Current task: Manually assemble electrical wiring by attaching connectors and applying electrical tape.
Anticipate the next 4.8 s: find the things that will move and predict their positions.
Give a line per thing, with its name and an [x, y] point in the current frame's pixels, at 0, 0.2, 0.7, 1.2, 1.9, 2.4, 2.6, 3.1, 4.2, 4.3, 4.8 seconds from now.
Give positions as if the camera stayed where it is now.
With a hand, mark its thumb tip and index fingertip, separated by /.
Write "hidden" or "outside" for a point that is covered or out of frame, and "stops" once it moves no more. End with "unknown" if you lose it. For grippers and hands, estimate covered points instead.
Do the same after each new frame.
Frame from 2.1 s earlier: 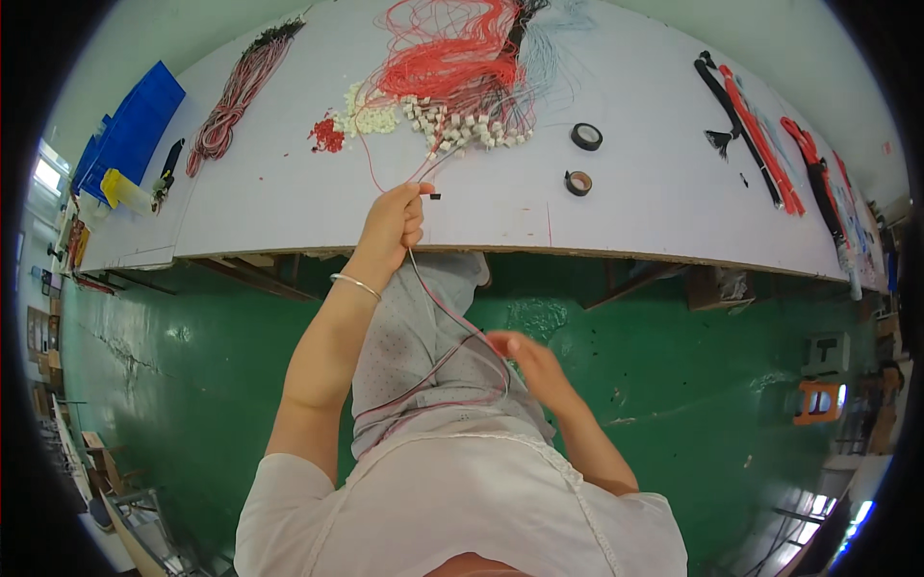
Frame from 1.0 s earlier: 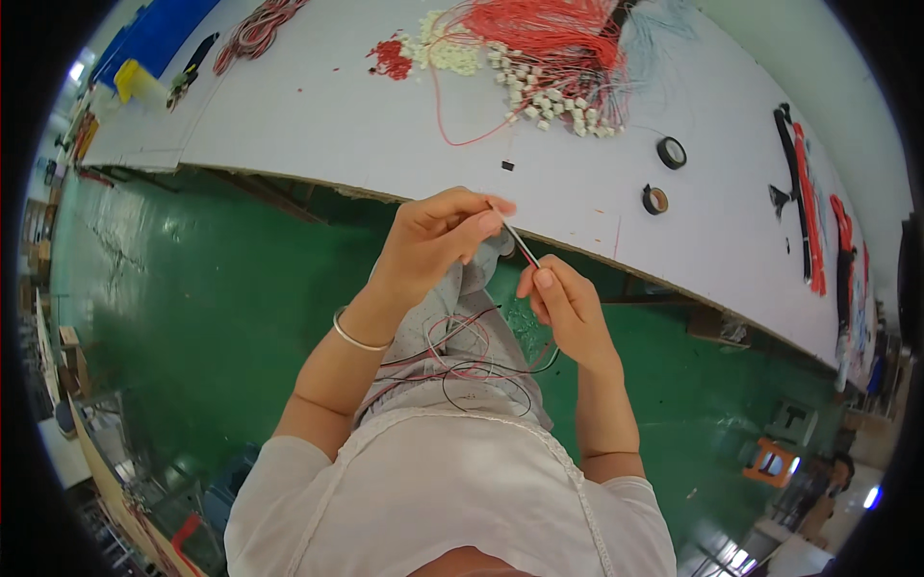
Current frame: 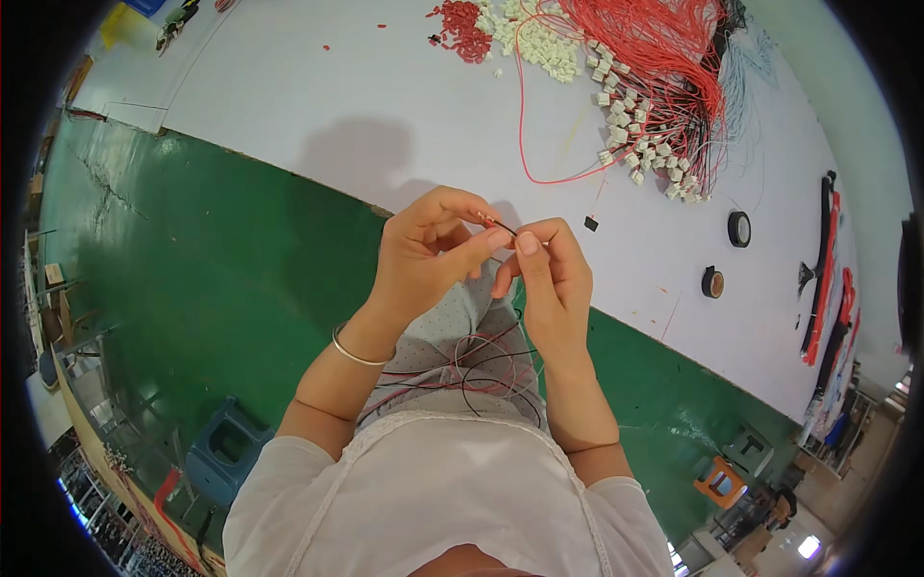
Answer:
red, black and white wire bundle: [505, 229] [502, 224] [511, 251] [509, 253] [582, 235] [587, 217] [587, 215] [586, 294] [574, 322] [573, 320] [570, 333]
small white connector housing: [498, 72] [498, 72] [498, 72] [498, 72] [498, 72] [508, 83] [526, 145] [544, 277] [542, 308] [545, 315] [555, 320]
left hand: [494, 236]/[491, 214] [494, 230]/[492, 208] [498, 249]/[490, 199] [501, 253]/[508, 238] [462, 158]/[471, 138] [495, 89]/[503, 79] [506, 147]/[518, 136] [526, 260]/[532, 256] [519, 302]/[533, 291] [522, 307]/[539, 289] [521, 309]/[559, 295]
right hand: [523, 238]/[510, 248] [518, 236]/[510, 243] [523, 252]/[510, 265] [518, 261]/[505, 277] [567, 228]/[564, 234] [575, 215]/[572, 217] [572, 214]/[577, 207] [569, 297]/[584, 285] [549, 320]/[568, 308] [544, 318]/[562, 306] [532, 312]/[557, 304]

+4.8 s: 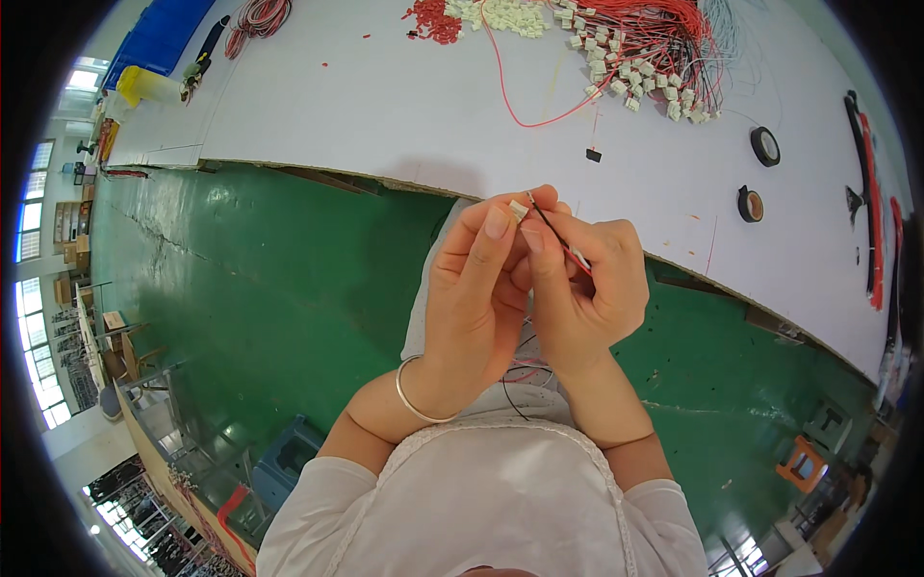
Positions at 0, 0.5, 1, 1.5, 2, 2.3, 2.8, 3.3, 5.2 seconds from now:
red, black and white wire bundle: [560, 239] [542, 248] [544, 253] [553, 249] [542, 239] [539, 243] [515, 221] [522, 224] [398, 212]
small white connector housing: [518, 209] [498, 205] [507, 211] [512, 216] [503, 207] [505, 213] [490, 204] [496, 209] [384, 124]
left hand: [490, 212]/[533, 196] [469, 200]/[515, 190] [476, 208]/[519, 195] [483, 214]/[523, 197] [478, 208]/[516, 191] [480, 218]/[508, 198] [464, 203]/[500, 193] [472, 207]/[504, 198] [387, 139]/[408, 138]
right hand: [520, 229]/[539, 211] [523, 243]/[528, 214] [529, 251]/[528, 226] [537, 247]/[535, 225] [523, 230]/[522, 214] [520, 231]/[520, 215] [520, 228]/[527, 221] [528, 230]/[533, 229] [472, 51]/[480, 43]

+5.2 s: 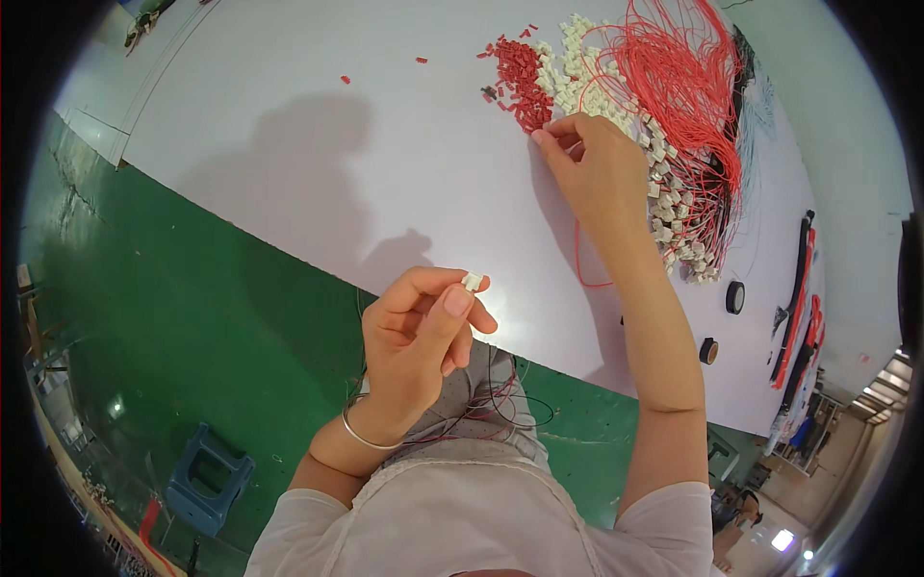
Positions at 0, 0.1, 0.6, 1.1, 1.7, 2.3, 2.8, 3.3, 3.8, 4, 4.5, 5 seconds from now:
red, black and white wire bundle: [476, 404] [476, 404] [492, 408] [500, 454] [510, 495] [521, 506] [526, 512] [527, 514] stops
small white connector housing: [472, 281] [475, 283] [490, 275] [549, 313] [567, 378] [574, 424] [575, 437] [580, 447] [572, 458] stops
small red locking clip: hidden [537, 133] [550, 148] [542, 325] [559, 387] [567, 425] [568, 438] [572, 447] [568, 454] [566, 456] stops
left hand: [456, 284]/[477, 284] [457, 284]/[479, 287] [475, 281]/[495, 277] [529, 336]/[542, 304] [548, 400]/[563, 374] [559, 433]/[562, 421] [560, 450]/[562, 441] [562, 467]/[571, 453] [557, 473]/[563, 460] [556, 477]/[563, 460] [549, 474]/[558, 467] [553, 472]/[564, 469]
right hand: [545, 141]/[554, 131] [545, 135]/[553, 123] [557, 156]/[564, 147] [537, 340]/[556, 335] [572, 395]/[583, 400] [576, 433]/[572, 415] [587, 438]/[567, 424] [587, 447]/[577, 432] [569, 462]/[580, 450] [565, 464]/[584, 458] [570, 463]/[579, 455] [571, 458]/[586, 453]

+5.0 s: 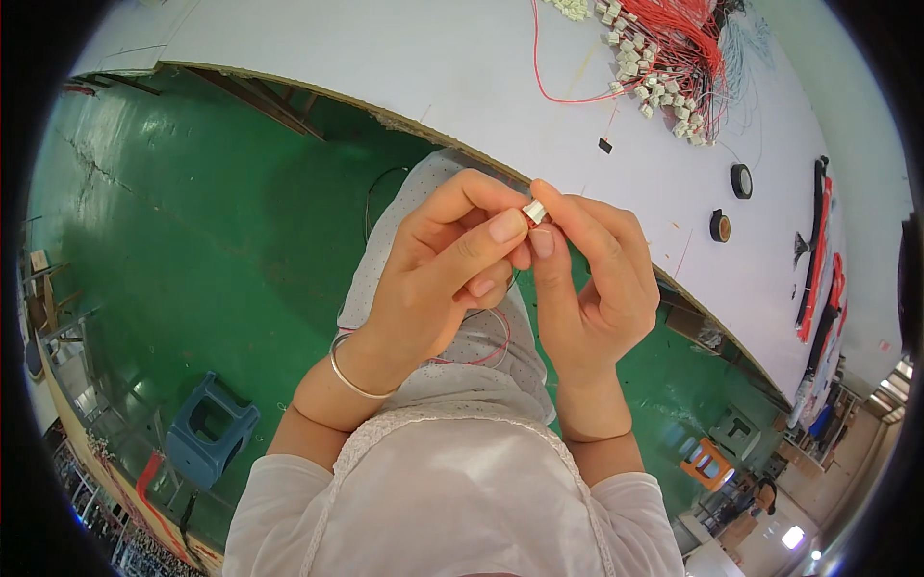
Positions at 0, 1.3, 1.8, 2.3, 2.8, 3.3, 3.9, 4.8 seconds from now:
red, black and white wire bundle: [488, 317] [493, 325] [495, 327] [492, 329] [497, 316] [565, 331] [570, 282] [462, 273]
small white connector housing: [534, 212] [550, 217] [553, 224] [549, 250] [542, 234] [580, 283] hidden hidden
small red locking clip: [527, 218] [542, 223] [544, 231] hidden hidden hidden hidden hidden
black tape roll with brown core: [720, 225] [720, 225] [720, 225] [720, 225] [720, 225] [720, 225] [720, 225] [464, 299]
left hand: [506, 218]/[522, 219] [519, 217]/[536, 224] [535, 243]/[538, 231] [529, 261]/[531, 250] [535, 253]/[542, 234] [562, 289]/[569, 280] [505, 288]/[500, 285] [443, 302]/[445, 284]
right hand: [537, 225]/[546, 188] [541, 231]/[557, 193] [542, 242]/[553, 202] [536, 265]/[547, 228] [557, 251]/[560, 213] [584, 295]/[590, 276] [632, 281]/[627, 271] [479, 311]/[478, 298]

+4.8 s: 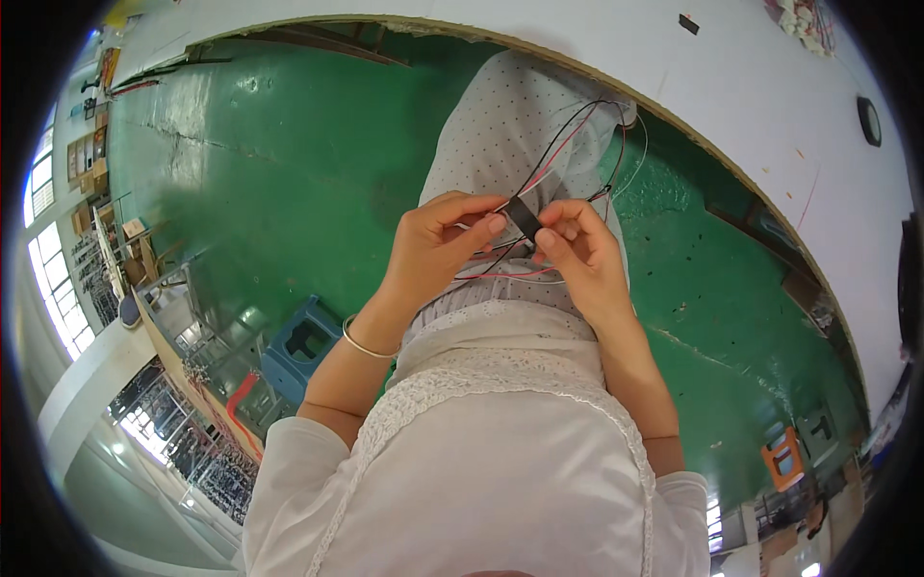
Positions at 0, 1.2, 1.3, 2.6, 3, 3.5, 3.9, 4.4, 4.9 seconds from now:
red, black and white wire bundle: [523, 188] [532, 192] [532, 192] [496, 249] [505, 243] [535, 230] [533, 234] [528, 248] [573, 244]
black tape roll with brown core: [523, 219] [523, 226] [523, 226] [485, 183] [498, 163] [517, 256] [529, 236] [535, 209] [556, 275]
left hand: [498, 222]/[503, 202] [499, 222]/[507, 203] [498, 220]/[507, 201] [473, 200]/[475, 195] [482, 198]/[477, 197] [493, 234]/[491, 243] [508, 232]/[496, 230] [506, 227]/[505, 251] [539, 262]/[530, 258]
right hand: [540, 234]/[543, 219] [537, 237]/[541, 221] [538, 238]/[540, 222] [495, 185]/[503, 200] [499, 187]/[490, 182] [552, 275]/[542, 258] [545, 226]/[550, 238] [541, 243]/[534, 230] [588, 285]/[578, 274]

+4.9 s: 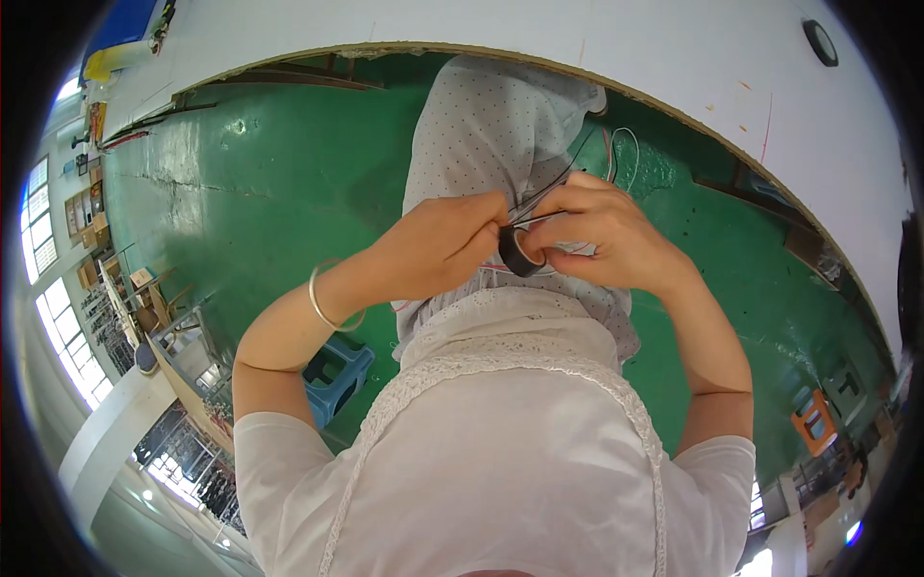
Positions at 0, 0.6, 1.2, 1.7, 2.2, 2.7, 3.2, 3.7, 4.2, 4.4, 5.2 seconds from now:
red, black and white wire bundle: [531, 218] [508, 224] [535, 210] [517, 226] [515, 226] [556, 209] [534, 214] [568, 210] [561, 202] [528, 266] [530, 261]
black tape roll with brown core: [521, 250] [511, 174] [513, 257] [505, 176] [523, 180] [532, 229] [549, 181] [563, 236] [561, 180] [571, 202] [554, 174]
left hand: [500, 239]/[494, 238] [501, 211]/[486, 211] [506, 229]/[511, 229] [500, 212]/[503, 207] [502, 216]/[496, 212] [520, 201]/[514, 212] [532, 219]/[520, 203] [536, 213]/[533, 225] [548, 221]/[528, 219] [532, 209]/[534, 243] [538, 208]/[527, 201]
right hand: [556, 256]/[541, 246] [513, 179]/[505, 181] [557, 253]/[553, 239] [513, 177]/[508, 220] [529, 173]/[521, 195] [555, 251]/[557, 233] [551, 181]/[541, 191] [583, 237]/[584, 238] [568, 173]/[561, 190] [581, 221]/[575, 223] [545, 192]/[553, 217]

